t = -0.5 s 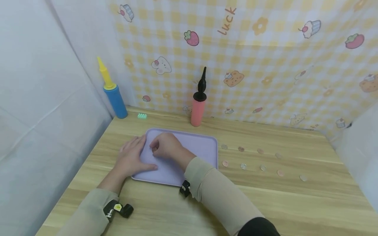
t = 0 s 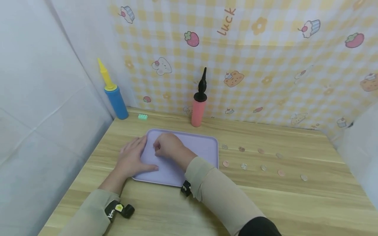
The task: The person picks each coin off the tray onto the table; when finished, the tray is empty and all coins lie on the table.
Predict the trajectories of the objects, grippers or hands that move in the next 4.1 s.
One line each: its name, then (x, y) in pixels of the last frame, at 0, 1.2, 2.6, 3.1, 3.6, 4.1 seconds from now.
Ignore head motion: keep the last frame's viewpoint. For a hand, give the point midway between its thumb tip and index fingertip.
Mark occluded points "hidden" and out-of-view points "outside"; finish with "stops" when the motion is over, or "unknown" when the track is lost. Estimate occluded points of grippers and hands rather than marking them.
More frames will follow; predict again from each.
small round coin: hidden (196, 144) (272, 152) (295, 155) (299, 157) hidden
right hand: (155, 155) (191, 146) (269, 152) (292, 154) (297, 156) (295, 156)

